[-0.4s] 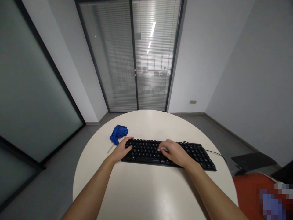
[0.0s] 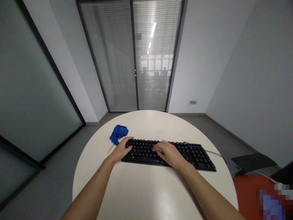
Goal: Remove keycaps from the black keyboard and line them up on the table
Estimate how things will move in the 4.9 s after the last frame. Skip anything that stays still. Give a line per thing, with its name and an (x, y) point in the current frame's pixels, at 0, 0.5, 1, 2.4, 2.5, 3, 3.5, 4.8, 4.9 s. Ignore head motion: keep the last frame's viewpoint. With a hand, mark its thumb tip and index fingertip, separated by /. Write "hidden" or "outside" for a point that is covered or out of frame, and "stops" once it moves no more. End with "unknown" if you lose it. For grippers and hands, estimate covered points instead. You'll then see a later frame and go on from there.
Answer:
black keyboard: (167, 154) (166, 154) (167, 154) (166, 154) (166, 154) (161, 153) stops
small white wipe: (159, 150) (159, 152) (157, 153) (165, 157) (165, 157) (159, 156) (160, 151) (155, 150) (156, 149)
left hand: (131, 146)/(134, 138) (131, 146)/(134, 138) (131, 146)/(134, 138) (129, 146)/(133, 137) (129, 143)/(132, 137) (140, 144)/(140, 138) (141, 148)/(141, 139) stops
right hand: (158, 150)/(154, 151) (158, 152)/(154, 152) (157, 154)/(153, 152) (166, 159)/(161, 161) (165, 159)/(161, 160) (158, 157)/(154, 158) (158, 153)/(155, 152) (155, 149)/(151, 150) (156, 149)/(153, 149)

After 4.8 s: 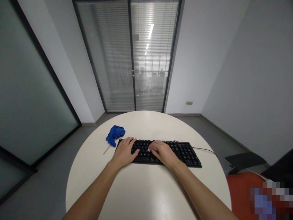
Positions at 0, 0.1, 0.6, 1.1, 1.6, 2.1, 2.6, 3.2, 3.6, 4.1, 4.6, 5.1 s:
small white wipe: (152, 150) (154, 149) (155, 148) (158, 145) (156, 144) (151, 142) (160, 142) (157, 143) (158, 142) (157, 144) (159, 147) (161, 150)
right hand: (152, 149)/(149, 150) (153, 149)/(150, 149) (155, 149)/(151, 149) (157, 146)/(154, 145) (156, 144)/(153, 144) (153, 142)/(148, 141) (162, 140)/(158, 140) (158, 141)/(154, 141) (160, 141)/(155, 141) (159, 145)/(154, 144) (160, 147)/(155, 146) (162, 150)/(158, 149)

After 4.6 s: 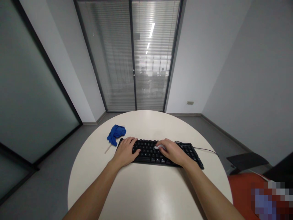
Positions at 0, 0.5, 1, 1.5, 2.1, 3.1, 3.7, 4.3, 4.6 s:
small white wipe: (160, 147) (162, 150) (161, 151) (161, 153) (161, 153) (161, 158) (165, 154) stops
right hand: (161, 147)/(156, 146) (163, 149)/(159, 148) (162, 152)/(157, 149) (163, 156)/(158, 155) (164, 155)/(156, 153) (164, 162)/(156, 161) (168, 156)/(161, 157) (166, 154)/(158, 154) (166, 155)/(159, 155)

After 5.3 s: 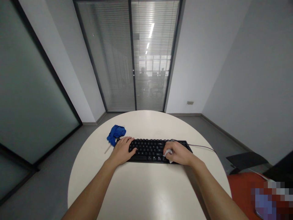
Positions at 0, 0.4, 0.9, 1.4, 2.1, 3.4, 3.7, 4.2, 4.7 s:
small white wipe: (168, 153) (163, 152) (170, 150) (170, 151) (170, 152) (170, 151) (170, 152) (161, 150) (161, 147)
right hand: (169, 155)/(164, 156) (164, 153)/(158, 152) (170, 152)/(166, 151) (166, 155)/(166, 151) (164, 154)/(169, 157) (164, 151)/(170, 156) (164, 151)/(169, 155) (160, 149)/(157, 148) (162, 147)/(156, 146)

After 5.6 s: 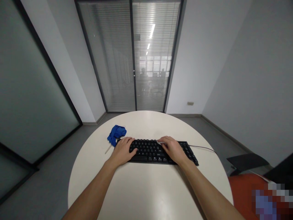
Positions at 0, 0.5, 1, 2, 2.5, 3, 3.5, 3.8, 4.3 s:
small white wipe: (160, 142) (158, 141) (160, 142) (175, 143) (170, 142) (166, 141) (168, 146) (170, 150) (172, 147)
right hand: (164, 144)/(157, 142) (163, 142)/(156, 141) (164, 142)/(158, 142) (179, 143)/(173, 141) (173, 143)/(167, 142) (169, 143)/(163, 141) (172, 148)/(166, 145) (173, 154)/(168, 152) (174, 150)/(166, 146)

